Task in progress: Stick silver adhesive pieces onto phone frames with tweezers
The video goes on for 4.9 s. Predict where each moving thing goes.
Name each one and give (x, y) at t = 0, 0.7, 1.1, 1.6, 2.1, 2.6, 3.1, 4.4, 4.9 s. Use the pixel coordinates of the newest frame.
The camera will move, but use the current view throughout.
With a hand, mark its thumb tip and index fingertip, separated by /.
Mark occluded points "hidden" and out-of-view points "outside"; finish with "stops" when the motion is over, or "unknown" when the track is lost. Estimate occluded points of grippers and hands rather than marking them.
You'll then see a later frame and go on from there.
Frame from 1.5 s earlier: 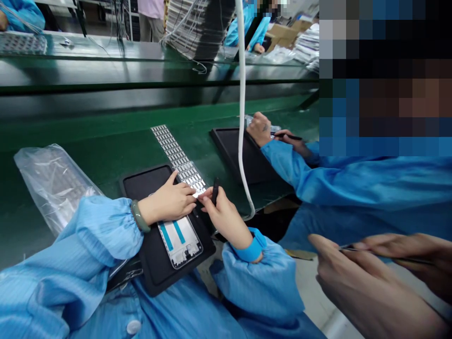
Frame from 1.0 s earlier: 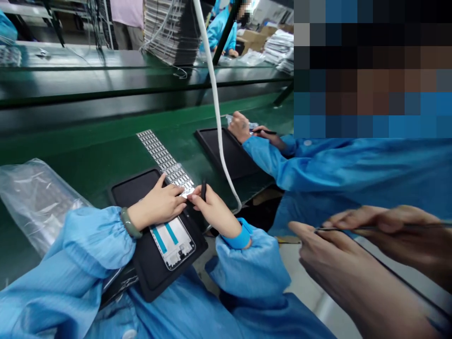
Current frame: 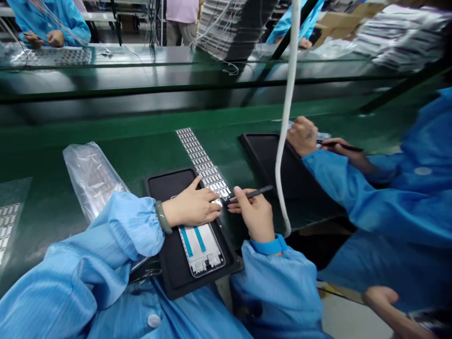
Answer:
black tweezers: (251, 194) (262, 195) (259, 202) (255, 201) (227, 179) (203, 179) (202, 181) (201, 184) (214, 179)
small silver adhesive piece: hidden hidden (215, 198) (210, 198) (189, 194) (178, 197) (177, 198) (176, 202) (176, 198)
left hand: (220, 214)/(219, 211) (225, 216)/(222, 205) (214, 201)/(212, 205) (205, 201)/(208, 202) (181, 211)/(177, 198) (182, 224)/(179, 207) (183, 226)/(179, 208) (183, 223)/(183, 204) (183, 221)/(183, 204)
right hand: (235, 188)/(237, 193) (250, 185)/(247, 189) (240, 190)/(243, 193) (225, 194)/(228, 191) (212, 178)/(213, 177) (187, 184)/(193, 184) (185, 185)/(191, 187) (185, 188)/(190, 189) (196, 182)/(200, 181)

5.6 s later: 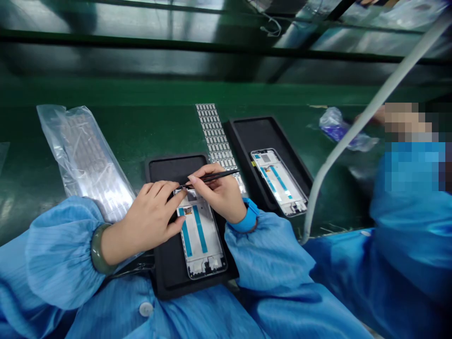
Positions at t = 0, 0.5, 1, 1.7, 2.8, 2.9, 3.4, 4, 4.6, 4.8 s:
black tweezers: (210, 177) (210, 177) (209, 178) (211, 179) (204, 179) (199, 182) (216, 173) (209, 175) (235, 164) (242, 184)
right hand: (190, 179)/(195, 178) (190, 179)/(193, 179) (203, 170)/(204, 168) (193, 178)/(195, 178) (190, 178)/(188, 178) (186, 182)/(183, 182) (197, 173)/(203, 169) (191, 177)/(194, 175) (210, 162)/(209, 165) (231, 184)/(233, 183)

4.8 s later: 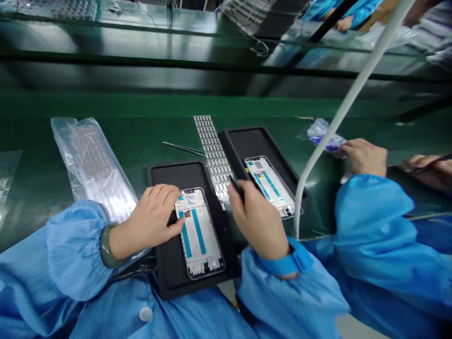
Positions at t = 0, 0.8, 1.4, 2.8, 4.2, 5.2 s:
black tweezers: (237, 188) (252, 186) (228, 193) hidden hidden (152, 68)
black tray: (189, 228) (189, 190) (125, 91) (29, 66) stops
phone frame with blue strips: (199, 233) (197, 200) (129, 95) (32, 65) stops
clear bag of silver sheets: (96, 176) (96, 176) (96, 176) (104, 199) hidden (4, 229)
left hand: (181, 217)/(183, 196) (168, 179)/(157, 158) (110, 81)/(105, 79) (148, 276)/(157, 224) (75, 214)/(76, 200) (27, 191)/(6, 176)
right hand: (226, 189)/(228, 188) (237, 184)/(237, 186) (220, 190)/(221, 189) unknown

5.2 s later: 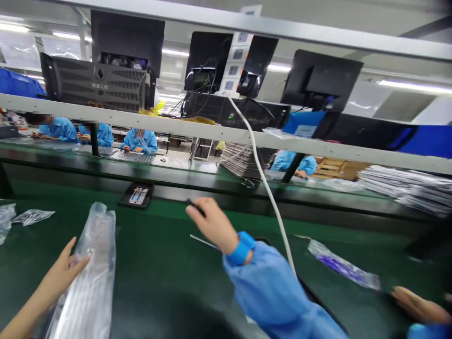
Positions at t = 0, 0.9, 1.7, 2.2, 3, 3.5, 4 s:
black tweezers: (196, 207) (209, 124) (232, 92) (231, 88) (210, 123) (212, 127) (211, 139)
clear bag of silver sheets: (88, 278) (111, 243) stops
bunch of yellow film sheets: (177, 116) (187, 112) (210, 103) (202, 89) (189, 113) (194, 117) (200, 117)
left hand: (92, 256)/(76, 241) (165, 114)/(152, 101) (197, 122)/(194, 113) (181, 78)/(185, 77) (169, 112)/(170, 106) (179, 135)/(176, 128) (170, 122)/(175, 122)
right hand: (191, 209)/(191, 206) (213, 124)/(212, 127) (233, 94)/(232, 92) (231, 87)/(229, 85) (207, 124)/(204, 123) (208, 126)/(204, 130) (212, 138)/(205, 130)

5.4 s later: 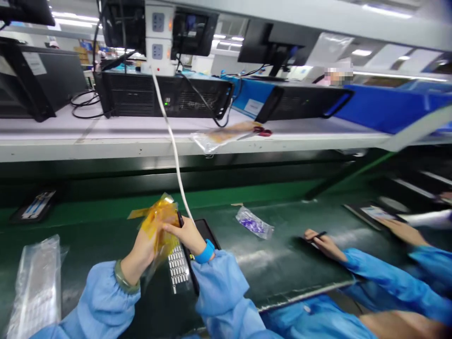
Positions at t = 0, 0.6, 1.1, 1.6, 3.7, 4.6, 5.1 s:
black tweezers: (181, 221) (236, 233) (248, 230) (240, 226) hidden hidden (188, 267)
bunch of yellow film sheets: (160, 224) (209, 236) (220, 237) (204, 222) (235, 233) (192, 272) (174, 270)
long clear bag of yellow film: (225, 136) (225, 136) (225, 136) (225, 136) (216, 102) (119, 275) (112, 276)
left hand: (166, 219)/(166, 210) (218, 230)/(221, 225) (204, 212)/(234, 221) (204, 207)/(207, 205) (193, 88)/(187, 88) (90, 289)/(96, 272) (153, 268)/(149, 265)
right hand: (163, 225)/(163, 218) (216, 236)/(211, 224) (229, 229)/(221, 221) (237, 226)/(221, 214) (236, 236)/(236, 242) (193, 275)/(192, 269) (175, 274)/(176, 271)

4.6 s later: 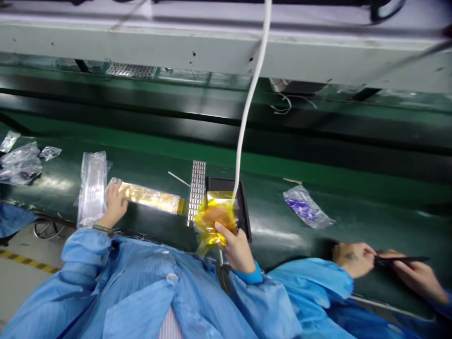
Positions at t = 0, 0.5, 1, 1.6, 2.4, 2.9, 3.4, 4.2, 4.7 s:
black tweezers: hidden (210, 214) (189, 216) (184, 208) (191, 197) (167, 177) (174, 165) (205, 175) (200, 194)
bunch of yellow film sheets: (215, 220) (195, 212) (179, 221) (176, 220) (169, 204) (150, 197) (133, 183) (122, 190) (139, 193)
long clear bag of yellow film: (148, 197) (143, 195) (139, 192) (137, 189) (119, 184) stops
left hand: (127, 198)/(132, 189) (177, 203)/(174, 199) (169, 204)/(167, 199) (168, 207)/(167, 202) (164, 206)/(165, 197) (141, 195)/(141, 187) (111, 180)/(113, 178) (91, 172)/(100, 168) (110, 174)/(118, 170)
right hand: (215, 222)/(215, 218) (196, 215)/(197, 213) (181, 218)/(181, 221) (175, 214)/(175, 215) (180, 196)/(179, 191) (154, 178)/(155, 177) (155, 162)/(158, 163) (192, 168)/(193, 171) (181, 192)/(187, 187)

